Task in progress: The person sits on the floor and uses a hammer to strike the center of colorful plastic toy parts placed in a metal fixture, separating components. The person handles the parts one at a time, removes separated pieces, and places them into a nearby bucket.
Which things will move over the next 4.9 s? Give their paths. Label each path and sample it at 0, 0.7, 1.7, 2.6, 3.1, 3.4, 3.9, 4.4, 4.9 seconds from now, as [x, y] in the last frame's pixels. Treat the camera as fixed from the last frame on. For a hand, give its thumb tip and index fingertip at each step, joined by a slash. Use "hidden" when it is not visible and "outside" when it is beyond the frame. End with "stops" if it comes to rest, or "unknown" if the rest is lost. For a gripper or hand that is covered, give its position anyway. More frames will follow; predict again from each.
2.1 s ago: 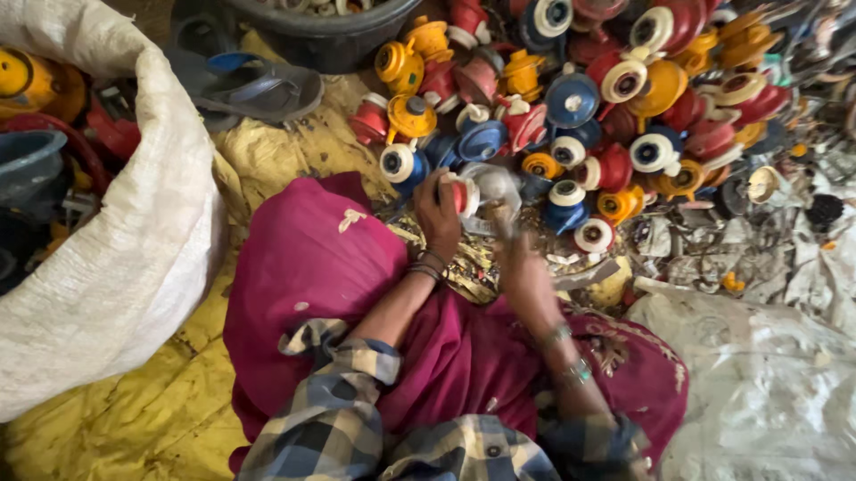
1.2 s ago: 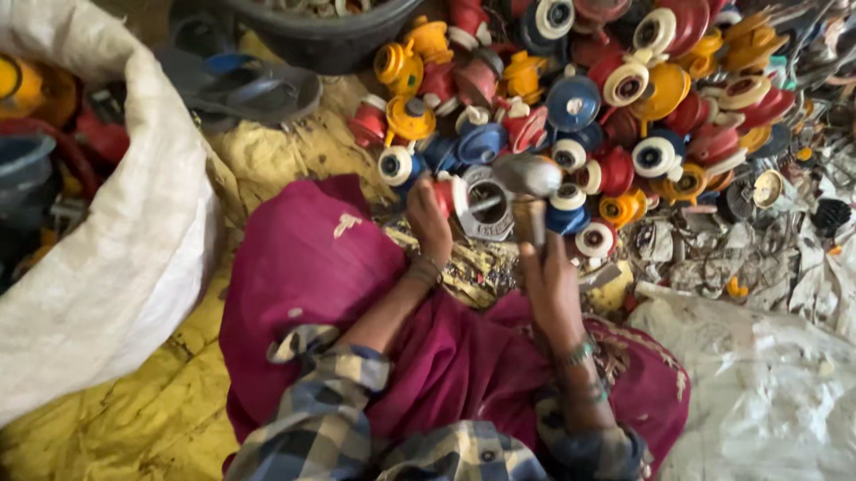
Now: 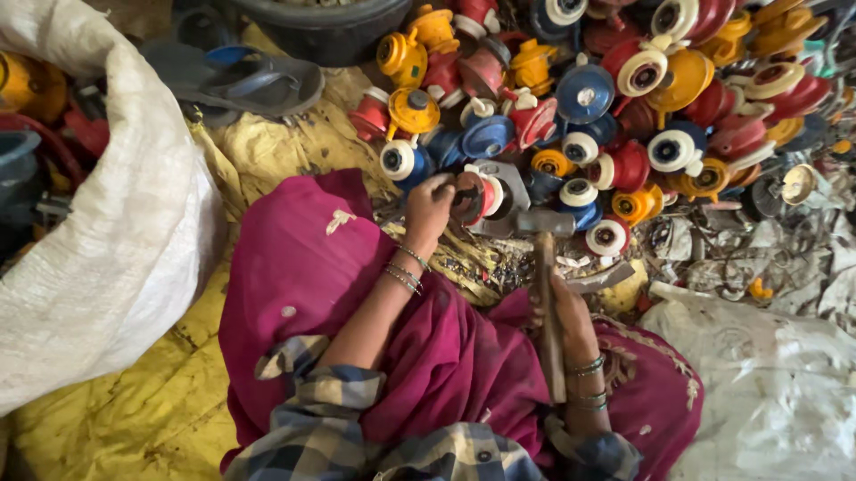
hammer with wooden handle: [547, 287] [538, 276] [538, 275] [536, 275] [532, 277] [536, 275] [533, 273] [549, 275] [542, 226]
red plastic part with white ring: [477, 196] [478, 194] [481, 194] [479, 193] [481, 197] [475, 195] [458, 200] [449, 187] [455, 192]
left hand: [455, 183]/[452, 171] [460, 197]/[460, 175] [461, 208]/[459, 202] [460, 202]/[451, 169] [484, 219]/[476, 164] [490, 201]/[459, 161] [447, 173]/[436, 180] [411, 155]/[435, 157] [428, 157]/[444, 157]
right hand: [556, 266]/[533, 283] [553, 261]/[549, 278] [553, 263]/[550, 276] [550, 263]/[546, 278] [546, 263]/[542, 269] [530, 270]/[527, 278] [527, 273]/[524, 277] [536, 298]/[541, 272] [531, 257]/[534, 251]

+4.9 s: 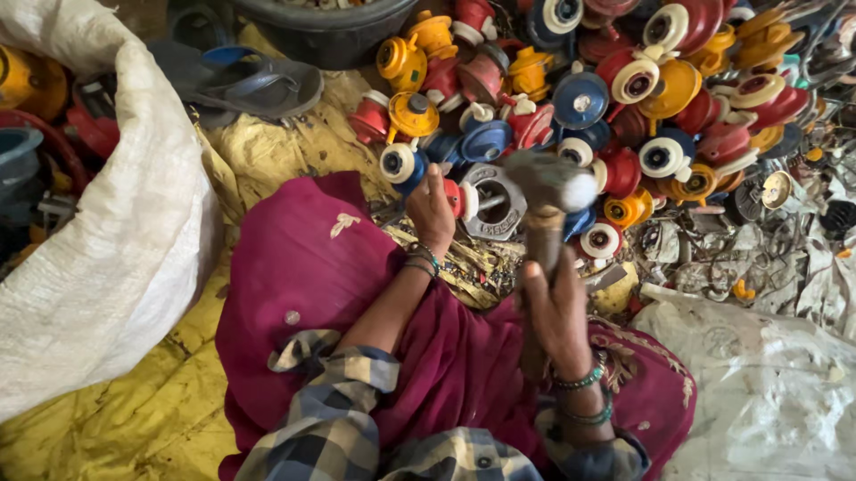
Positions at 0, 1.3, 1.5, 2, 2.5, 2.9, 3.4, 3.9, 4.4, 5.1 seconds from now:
hammer with wooden handle: [544, 234] [588, 234] [497, 228] [526, 231] [735, 232] [601, 221] [523, 226] [502, 231] [511, 222] [523, 226]
right hand: [534, 264]/[536, 259] [555, 268]/[554, 259] [497, 250]/[512, 242] [530, 246]/[530, 241] [614, 255]/[608, 239] [586, 263]/[593, 251] [524, 243]/[528, 244] [503, 243]/[509, 253] [512, 238]/[507, 242] [520, 243]/[518, 247]

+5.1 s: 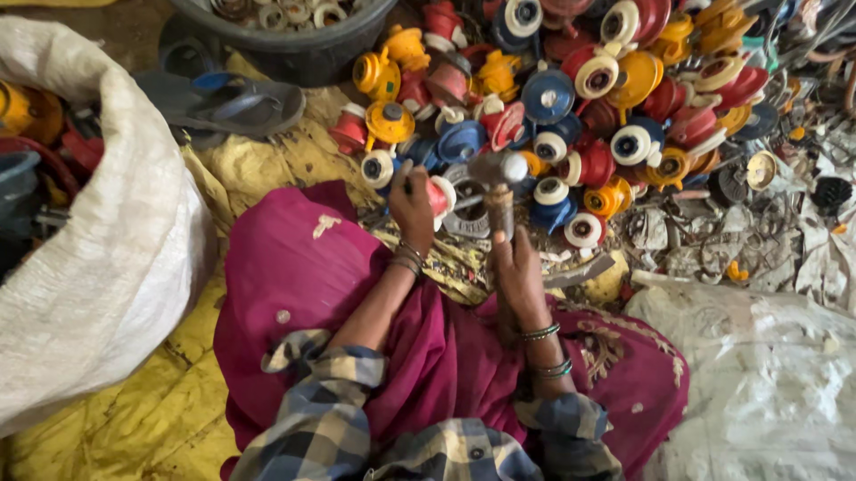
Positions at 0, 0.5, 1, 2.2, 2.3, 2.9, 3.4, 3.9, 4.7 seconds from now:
hammer with wooden handle: [500, 220] [482, 227] [539, 213] [515, 249] [515, 251] [513, 248] [518, 246] [480, 230] [507, 218]
red plastic part with white ring: [436, 196] [437, 201] [436, 198] [447, 221] [445, 220] [433, 206] [437, 205] [429, 197] [432, 198]
left hand: [417, 171]/[414, 163] [413, 173]/[423, 180] [411, 172]/[417, 170] [433, 187]/[434, 194] [425, 185]/[431, 199] [415, 175]/[421, 178] [416, 172]/[423, 184] [401, 163]/[419, 182] [404, 171]/[419, 184]
right hand: [498, 236]/[498, 241] [485, 241]/[492, 246] [538, 241]/[538, 227] [506, 253]/[507, 262] [507, 252]/[507, 263] [503, 253]/[505, 260] [509, 262]/[515, 259] [474, 248]/[491, 237] [500, 252]/[512, 246]

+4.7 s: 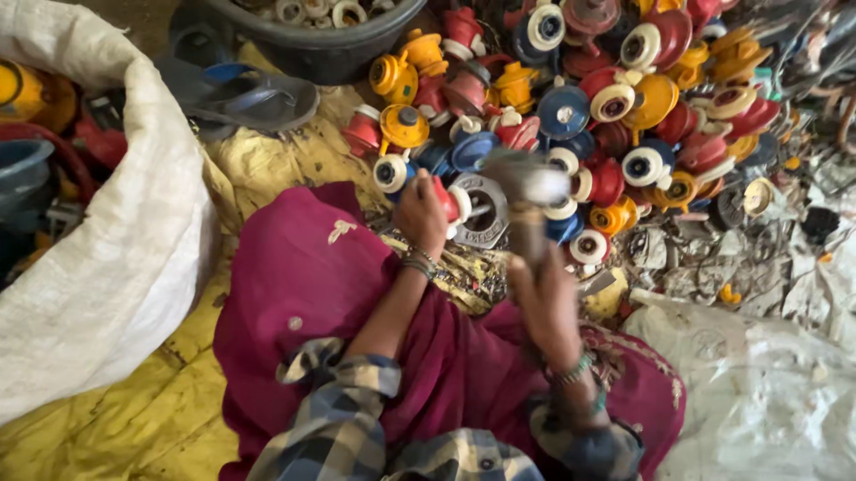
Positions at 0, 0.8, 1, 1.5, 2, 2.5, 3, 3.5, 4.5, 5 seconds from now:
hammer with wooden handle: [527, 230] [751, 255] [630, 230] [508, 254] [515, 257] [515, 258] [613, 250] [515, 247] [600, 231] [514, 227]
left hand: [424, 175]/[437, 188] [419, 171]/[428, 177] [418, 173]/[425, 177] [432, 180]/[412, 170] [418, 180]/[427, 191] [421, 179]/[429, 190] [426, 183]/[432, 187] [423, 181]/[427, 178] [427, 186]/[429, 174] [425, 181]/[404, 149]
right hand: [518, 264]/[529, 258] [620, 296]/[621, 267] [509, 263]/[525, 251] [502, 262]/[509, 271] [502, 261]/[502, 271] [501, 263]/[502, 271] [573, 286]/[573, 268] [521, 256]/[520, 257] [567, 263]/[576, 251] [504, 260]/[516, 258]

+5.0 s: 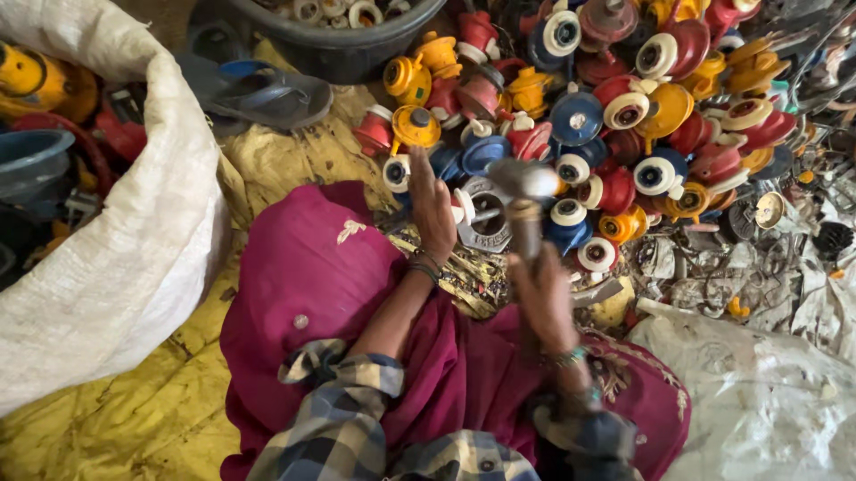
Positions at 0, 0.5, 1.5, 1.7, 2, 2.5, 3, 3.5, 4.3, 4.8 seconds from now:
hammer with wooden handle: [527, 230] [494, 236] [553, 320] [563, 319] stops
red plastic part with white ring: [457, 207] [447, 205] [445, 218] [439, 231] stops
dark blue plastic part without ring: [541, 206] [541, 206] [541, 206] [541, 206] [541, 206] [541, 206] [544, 221] [541, 242] [540, 236] [540, 227]
left hand: [437, 180]/[417, 148] [419, 173]/[399, 146] [430, 176]/[414, 156] [439, 177]/[417, 157] [457, 168]/[438, 147] [459, 165]/[437, 145] [481, 174]/[474, 159] [541, 258]/[550, 204] [530, 216]/[520, 218] [542, 223]/[525, 216]
right hand: [514, 263]/[526, 261] [503, 259]/[513, 256] [542, 299]/[537, 313] [540, 305]/[557, 322] [565, 238]/[563, 225] [548, 225]/[553, 206] [558, 229]/[556, 214] [557, 258]/[566, 245] [568, 243]/[563, 234] [536, 248]/[557, 228]

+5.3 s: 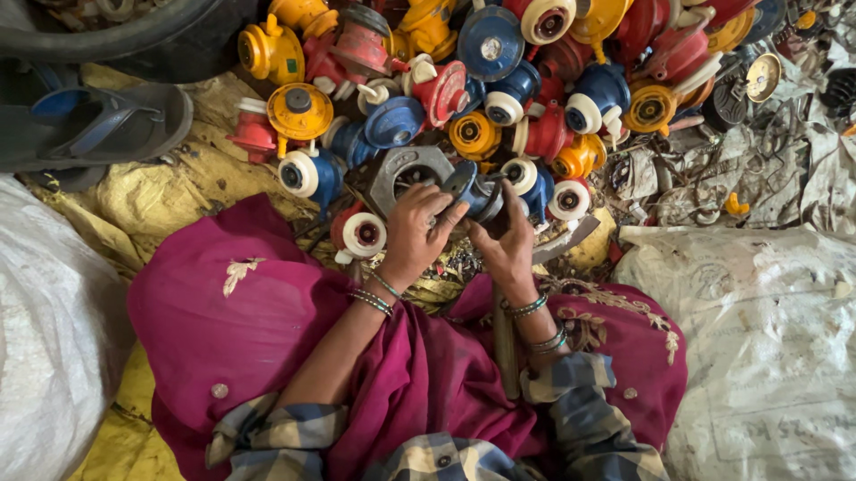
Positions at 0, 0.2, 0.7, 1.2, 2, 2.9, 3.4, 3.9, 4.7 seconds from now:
dark blue plastic part without ring: [472, 194] [470, 195] [462, 211] [392, 152] [336, 109] stops
left hand: [466, 204]/[452, 202] [467, 204]/[454, 199] [482, 226]/[477, 169] [421, 167]/[402, 126] [224, 155]/[273, 104] [420, 129]/[469, 118] [406, 125]/[449, 109] [401, 133]/[442, 117] [606, 365]/[602, 299]
right hand: [470, 224]/[503, 181] [464, 223]/[497, 180] [478, 224]/[474, 204] [492, 210]/[473, 194] [478, 229]/[473, 215] [486, 283]/[447, 270] [468, 305]/[433, 274] [468, 249]/[459, 225] [661, 216]/[645, 200]

